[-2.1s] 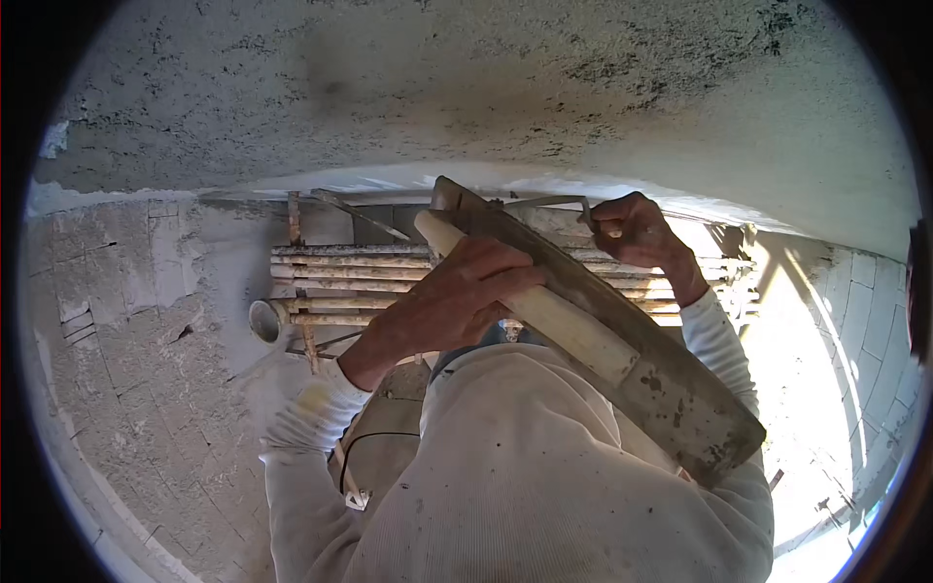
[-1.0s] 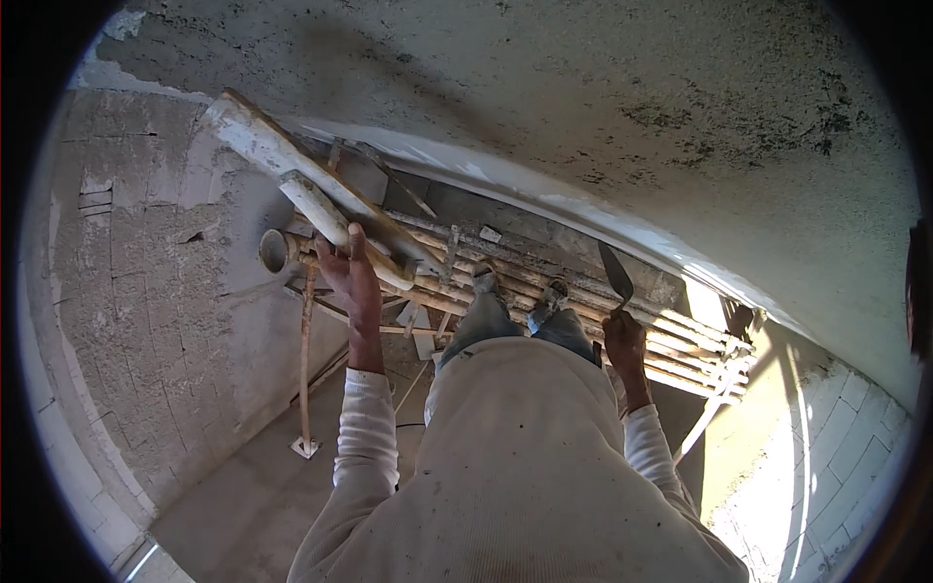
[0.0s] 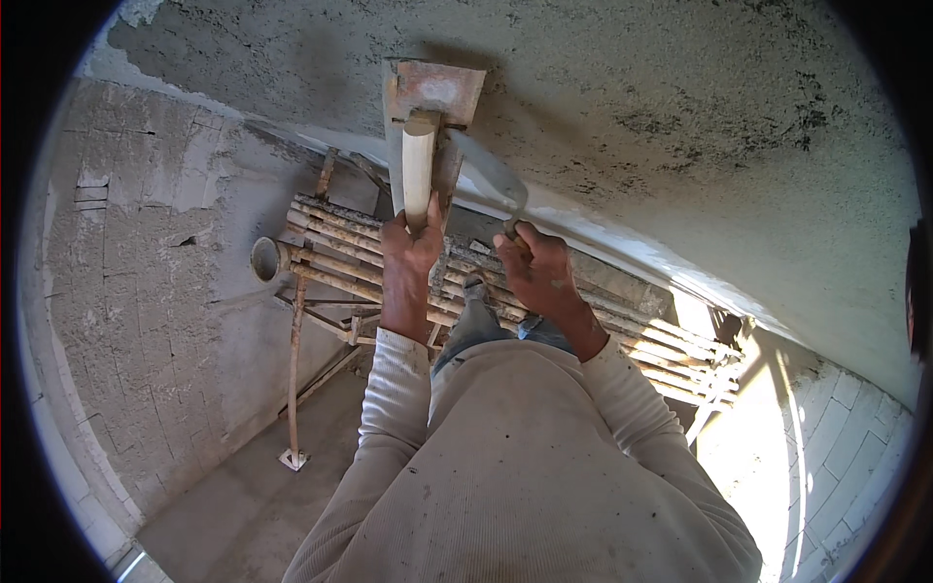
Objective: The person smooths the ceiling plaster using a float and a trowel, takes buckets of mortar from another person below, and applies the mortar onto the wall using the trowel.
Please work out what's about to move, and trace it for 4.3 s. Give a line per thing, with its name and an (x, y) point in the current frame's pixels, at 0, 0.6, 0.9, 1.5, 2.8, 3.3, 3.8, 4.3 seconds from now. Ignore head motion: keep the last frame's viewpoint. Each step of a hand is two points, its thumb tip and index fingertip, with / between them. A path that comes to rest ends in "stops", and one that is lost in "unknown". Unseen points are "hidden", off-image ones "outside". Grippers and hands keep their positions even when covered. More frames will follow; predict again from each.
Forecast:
long wooden plastering float: (427, 146) (413, 134) (405, 131) (383, 133) (391, 162) (352, 180) (344, 209) (368, 167)
pointed steel trowel with wooden handle: (499, 181) (487, 202) (487, 209) (454, 183) (476, 220) (467, 216) (461, 204) (492, 192)
left hand: (405, 207)/(416, 193) (412, 192)/(424, 177) (416, 183)/(423, 174) (413, 181)/(415, 181) (402, 197)/(414, 197) (394, 200)/(395, 202) (385, 214)/(379, 220) (394, 203)/(396, 209)
right hand: (507, 244)/(520, 252) (492, 243)/(510, 242) (489, 258)/(501, 253) (477, 247)/(495, 251) (509, 276)/(526, 279) (453, 264)/(467, 272) (472, 260)/(480, 266) (525, 232)/(539, 229)

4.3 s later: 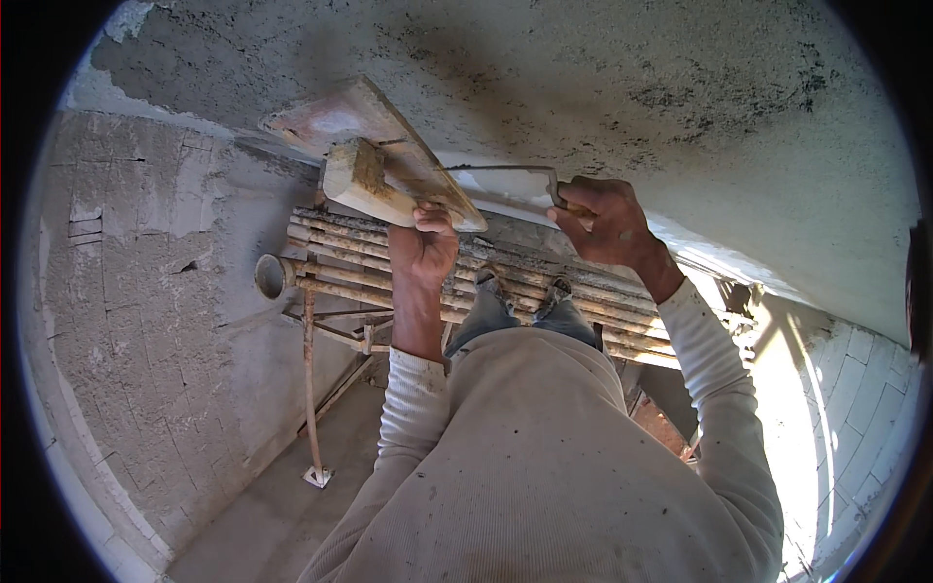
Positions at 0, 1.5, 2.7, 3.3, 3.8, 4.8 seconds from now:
long wooden plastering float: (379, 157) (417, 172) (392, 243) (367, 194) (400, 170) (438, 278)
pointed steel trowel with wooden handle: (518, 171) (577, 193) (544, 218) (450, 179) (468, 175) (565, 224)
left hand: (410, 193)/(414, 198) (397, 226)/(413, 215) (393, 245)/(388, 253) (444, 221)/(414, 223) (456, 227)/(427, 226) (431, 288)/(415, 268)
right hand: (555, 208)/(569, 205) (577, 237)/(585, 245) (550, 245)/(564, 242) (491, 221)/(509, 219) (509, 218)/(530, 217) (564, 267)/(568, 269)

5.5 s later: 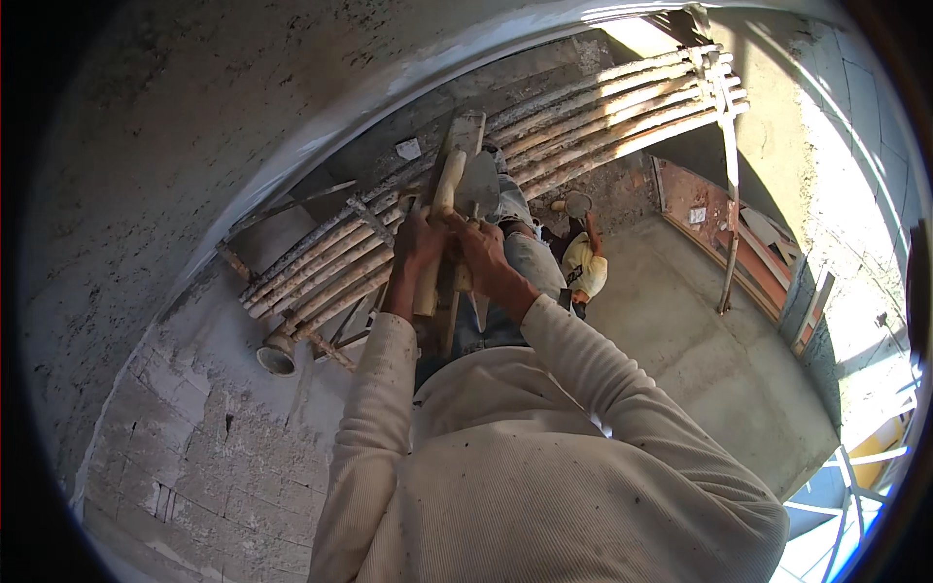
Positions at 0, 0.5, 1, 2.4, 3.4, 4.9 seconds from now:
long wooden plastering float: (449, 226) (490, 163) (533, 132) (518, 123) stops
pointed steel trowel with wooden handle: (478, 189) (533, 137) (565, 118) (301, 145) (396, 115) (364, 75)
bucket of smooth wet mortar: hidden hidden hidden hidden (429, 377) (430, 305)
left hand: (449, 212)/(441, 216) (453, 224)/(450, 217) (436, 288)/(411, 298) (466, 361)/(471, 347) (457, 347)/(457, 335) (439, 302)/(448, 291)
right hand: (452, 213)/(446, 226) (504, 159)/(504, 160) (550, 147)/(563, 148) (348, 151)/(355, 130) (443, 112)/(445, 99) (382, 76)/(393, 67)

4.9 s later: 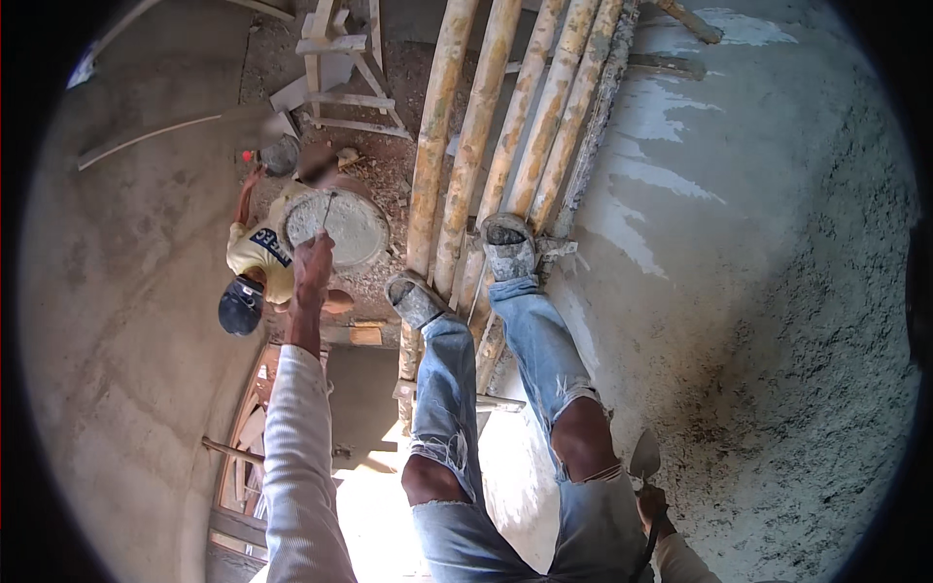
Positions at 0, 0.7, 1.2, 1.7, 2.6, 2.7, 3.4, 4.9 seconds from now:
pointed steel trowel with wooden handle: (646, 459) (589, 459) (570, 446) (580, 443) (600, 437) (600, 436) (589, 167) (595, 177)
bucket of smooth wet mortar: (335, 230) (576, 60) (602, 53) stops
orange bucket of thick lumpy mortar: (278, 154) (278, 154) (278, 154) (278, 154) (468, 213) (477, 200) (529, 151) (566, 170)
left hand: (324, 229)/(334, 246) (508, 20)/(520, 16) (394, 54)/(411, 57) (323, 290)/(325, 289) (405, 210)/(421, 232) (419, 198)/(436, 213) (447, 128)/(450, 144) (500, 166)/(508, 174)
right hand: (637, 487)/(633, 494) (582, 511)/(578, 517) (576, 508)/(573, 515) (635, 481)/(633, 488) (591, 468)/(593, 471) (586, 468)/(589, 472) (599, 209)/(607, 214) (607, 202)/(610, 196)

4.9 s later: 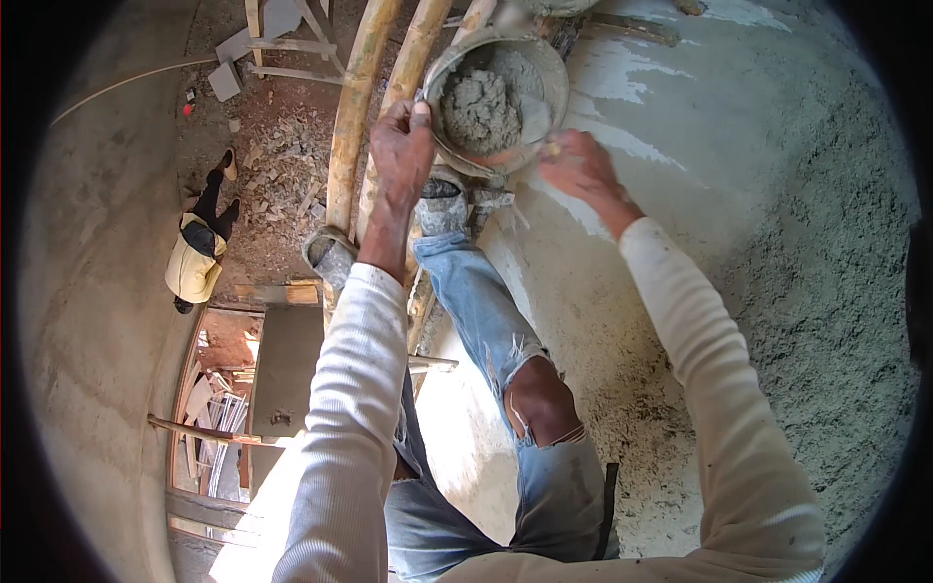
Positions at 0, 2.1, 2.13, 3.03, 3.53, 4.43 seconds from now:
pointed steel trowel with wooden handle: (535, 122) (508, 127) (507, 130) (750, 260) hidden (603, 381)
orange bucket of thick lumpy mortar: (496, 102) (478, 104) (483, 107) (694, 269) stops
left hand: (423, 103)/(433, 113) (431, 107)/(435, 115) (423, 104)/(429, 113) (310, 396)/(311, 383) (256, 312)/(263, 299) (338, 444)/(329, 430)
right hand: (546, 150)/(550, 145) (510, 138)/(520, 129) (505, 142)/(515, 134) (717, 350)/(704, 333) unknown

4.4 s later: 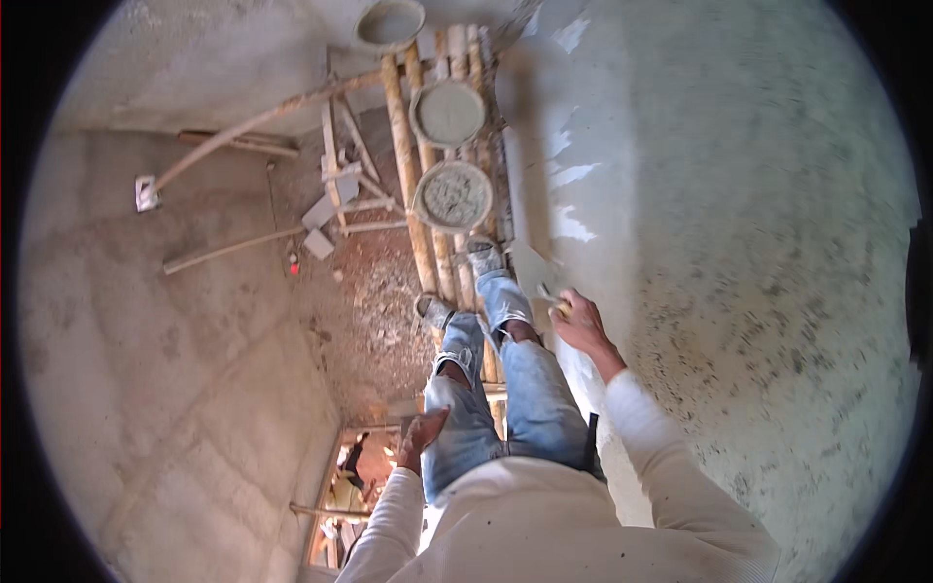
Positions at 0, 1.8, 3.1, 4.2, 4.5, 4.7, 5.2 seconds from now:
pointed steel trowel with wooden handle: (538, 277) hidden (609, 402) (466, 334) (537, 370) (634, 551) hidden
orange bucket of thick lumpy mortar: (453, 197) (453, 197) (445, 188) (468, 396) (430, 409) (400, 425) (399, 424)
left hand: (438, 409)/(435, 411) (302, 298)/(304, 289) (449, 222)/(444, 219) (422, 383)/(415, 365) (394, 389)/(381, 363) (372, 400)/(359, 375) (362, 398)/(349, 380)

